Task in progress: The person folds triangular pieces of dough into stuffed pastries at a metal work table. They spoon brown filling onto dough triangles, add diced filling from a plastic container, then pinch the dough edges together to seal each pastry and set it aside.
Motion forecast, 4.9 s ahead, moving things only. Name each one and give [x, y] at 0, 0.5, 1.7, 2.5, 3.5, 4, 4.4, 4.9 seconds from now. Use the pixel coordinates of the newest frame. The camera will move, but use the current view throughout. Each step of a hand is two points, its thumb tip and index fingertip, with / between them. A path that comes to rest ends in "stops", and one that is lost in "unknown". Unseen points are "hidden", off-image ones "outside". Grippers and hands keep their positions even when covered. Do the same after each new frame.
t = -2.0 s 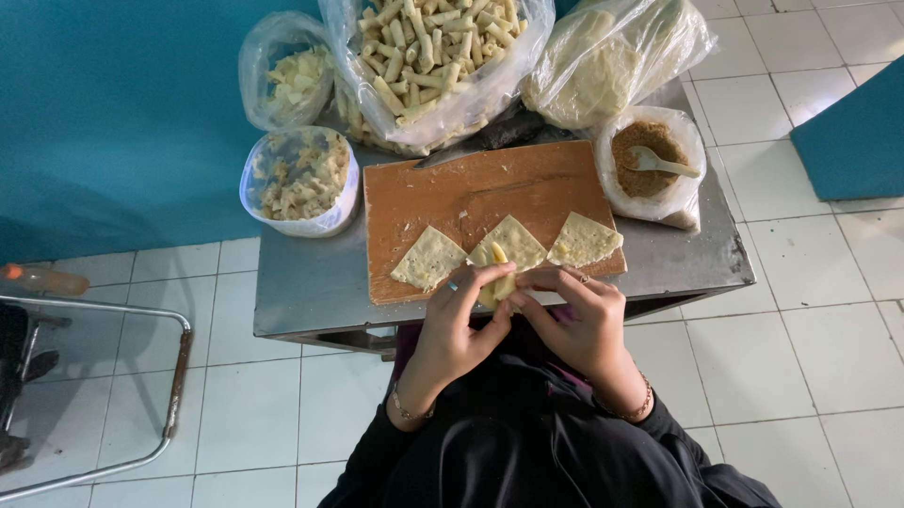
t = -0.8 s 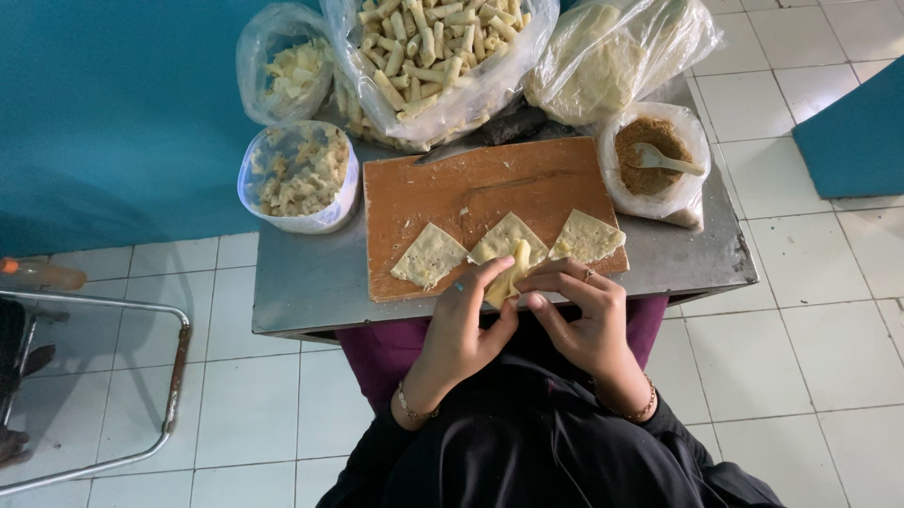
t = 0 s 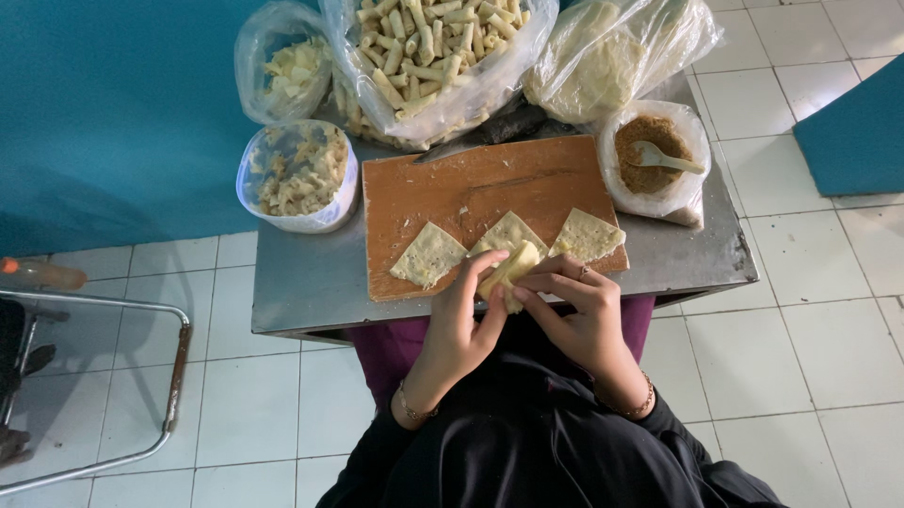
stack of dough triangles: [508, 271] [504, 268] [493, 279] [424, 257] [435, 253] [455, 255] [465, 255] [458, 258]
thin dough triangle: hidden hidden [534, 261] [545, 169] [520, 186] [532, 180] stops
left hand: [504, 288]/[504, 251] [478, 272]/[476, 246] [508, 284]/[489, 267] [409, 255]/[389, 234] [426, 255]/[407, 235] [445, 255]/[438, 242] [489, 282]/[466, 239] [464, 269]/[445, 233]
right hand: [521, 291]/[521, 280] [549, 271]/[546, 274] [529, 270]/[557, 249] [551, 150]/[552, 128] [542, 182]/[550, 178] [524, 208]/[528, 188] [486, 271]/[485, 249] [520, 215]/[507, 218]

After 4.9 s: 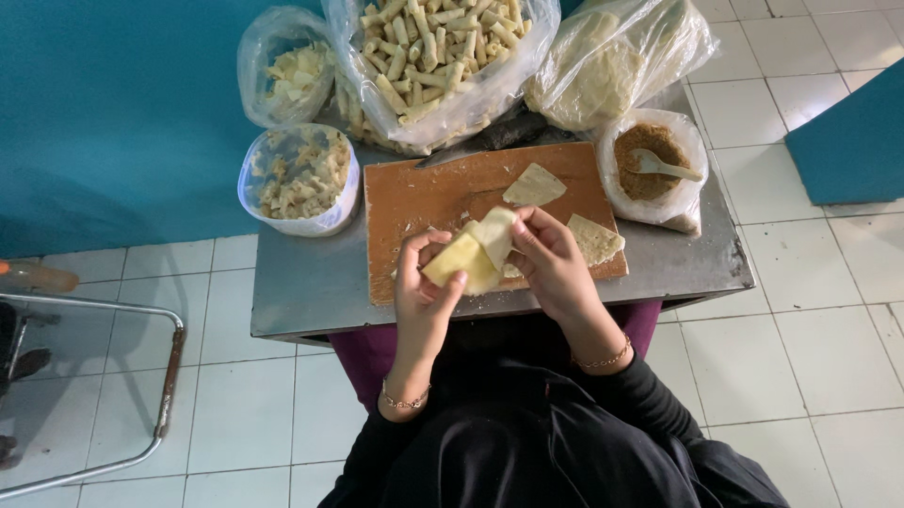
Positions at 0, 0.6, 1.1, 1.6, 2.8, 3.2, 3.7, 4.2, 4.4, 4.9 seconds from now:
stack of dough triangles: [459, 262] [346, 269] [341, 283] stops
thin dough triangle: [494, 233] [531, 142] [449, 195] stops
left hand: [464, 274]/[445, 237] [332, 269]/[332, 246] [336, 276]/[325, 263] [330, 265]/[308, 250] [276, 253]/[265, 241] [285, 253]/[274, 241] [307, 244]/[295, 234] [465, 235]/[468, 218] [472, 231]/[471, 210] [473, 234]/[476, 212]
right hand: [519, 221]/[507, 224] [543, 137]/[536, 134] [471, 208]/[462, 199] [470, 186]/[461, 176] [379, 197]/[361, 189] [329, 190]/[330, 176] [357, 177]/[349, 177] [499, 206]/[489, 173] [487, 222]/[478, 185] [500, 200]/[484, 168]

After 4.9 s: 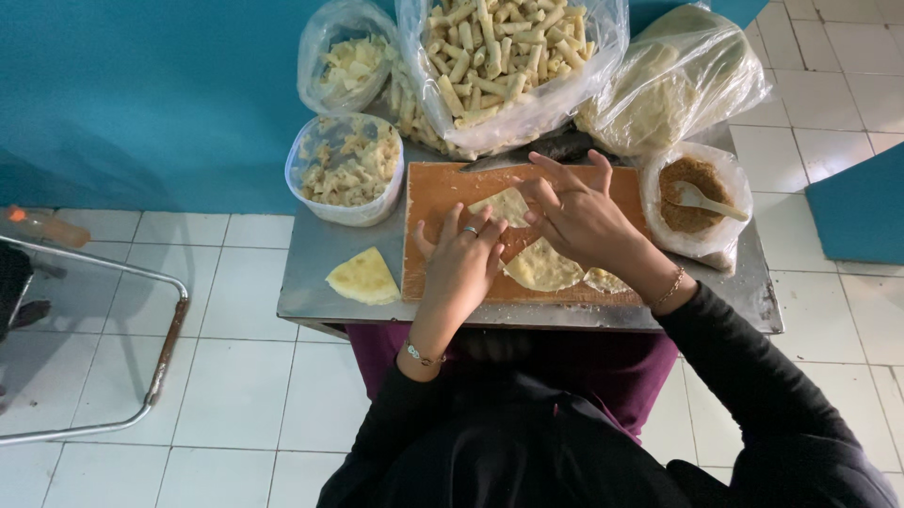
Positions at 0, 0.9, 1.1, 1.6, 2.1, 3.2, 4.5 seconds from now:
left hand: [497, 245]/[502, 223] [497, 247]/[503, 224] [494, 245]/[502, 225] [266, 228]/[271, 217] [305, 141]/[310, 165] [319, 190]/[308, 172] [540, 248]/[540, 233]
right hand: [530, 214]/[518, 181] [524, 221]/[515, 183] [533, 224]/[531, 202] [510, 243]/[511, 219] [449, 213]/[442, 193] [410, 199]/[389, 176] [587, 233]/[567, 201]

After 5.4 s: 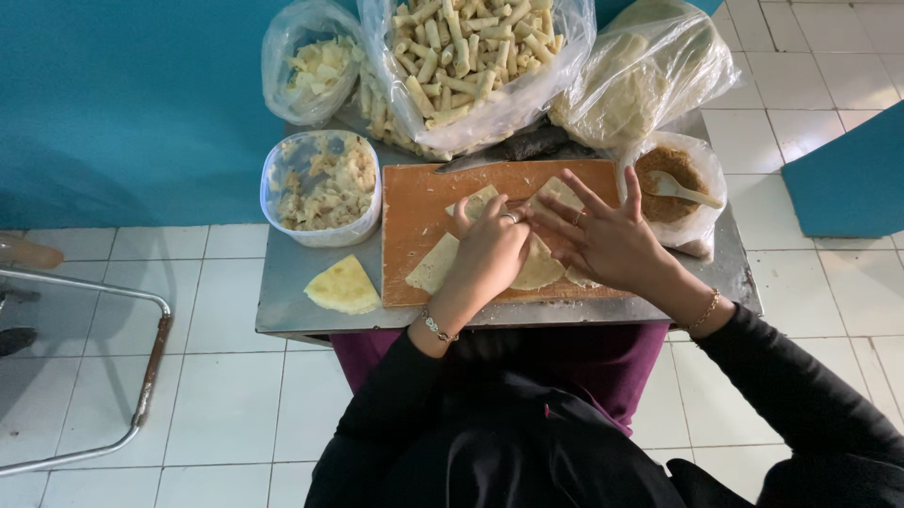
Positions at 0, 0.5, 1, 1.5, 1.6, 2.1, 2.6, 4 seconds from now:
left hand: [523, 238]/[526, 229] [527, 239]/[536, 221] [577, 308]/[594, 278] [569, 307]/[589, 280] [567, 306]/[587, 280] [568, 308]/[587, 282] [568, 314]/[570, 295] [524, 300]/[523, 279]
right hand: [552, 253]/[528, 214] [578, 227]/[571, 176] [621, 289]/[602, 250] [619, 278]/[602, 238] [616, 292]/[596, 250] [610, 287]/[601, 245] [606, 276]/[596, 229] [541, 288]/[526, 249]

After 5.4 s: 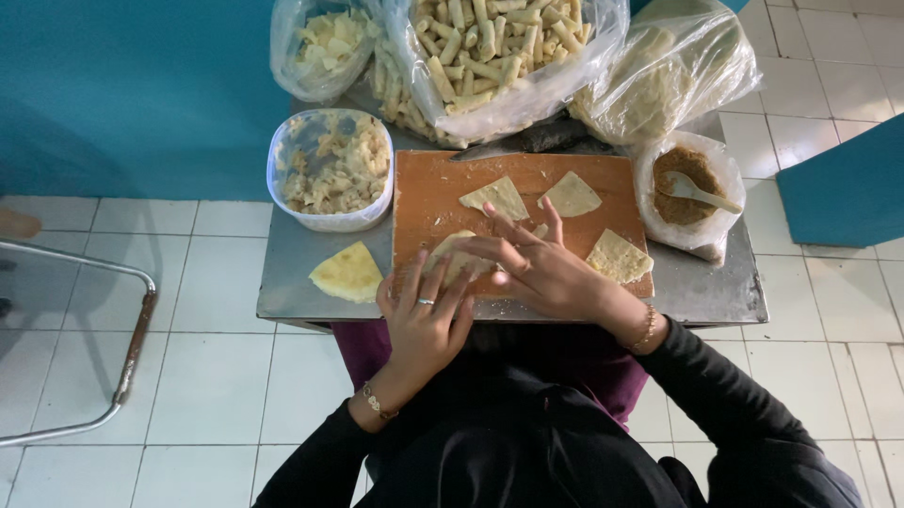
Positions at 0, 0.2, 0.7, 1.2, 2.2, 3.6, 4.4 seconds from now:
left hand: [467, 298]/[467, 268] [465, 294]/[465, 267] [465, 292]/[463, 270] [462, 292]/[461, 271] [465, 287]/[466, 266] [464, 287]/[465, 265] [449, 288]/[451, 266]
right hand: [492, 281]/[465, 242] [503, 271]/[477, 238] [472, 296]/[447, 255] [477, 300]/[451, 256] [423, 220]/[392, 190] [434, 197]/[399, 165] [681, 183]/[699, 188]

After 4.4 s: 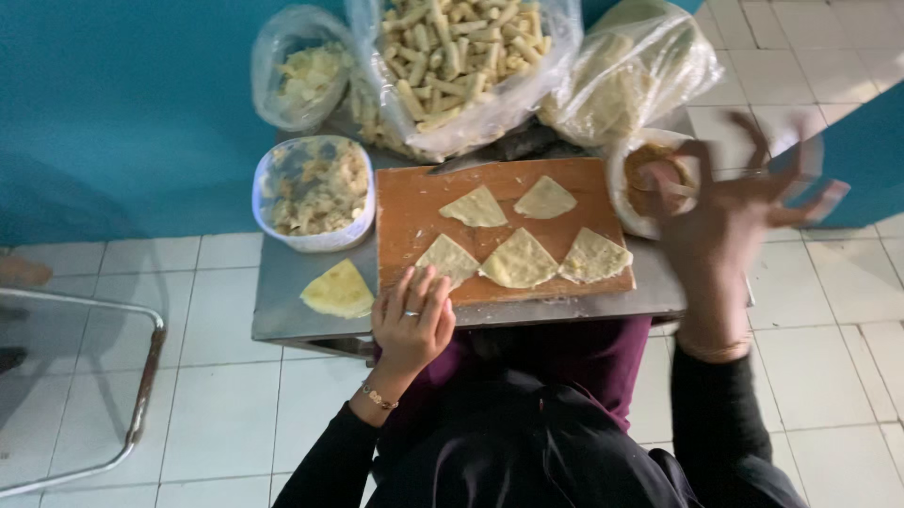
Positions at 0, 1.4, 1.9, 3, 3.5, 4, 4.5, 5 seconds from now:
white plastic spoon: hidden [677, 202] [574, 259] [547, 264] [528, 260] [475, 262] [472, 262] [515, 207]
left hand: [443, 298]/[444, 276] [474, 277]/[463, 249] [482, 273]/[495, 252] [488, 285]/[502, 268] [444, 271]/[462, 253] [435, 295]/[433, 268] [429, 295]/[429, 278] [443, 249]/[455, 227]
right hand: [656, 176]/[674, 179] [725, 221]/[713, 235] [627, 271]/[624, 274] [594, 274]/[596, 270] [577, 270]/[581, 265] [518, 264]/[521, 259] [516, 265]/[520, 261] [555, 213]/[559, 209]

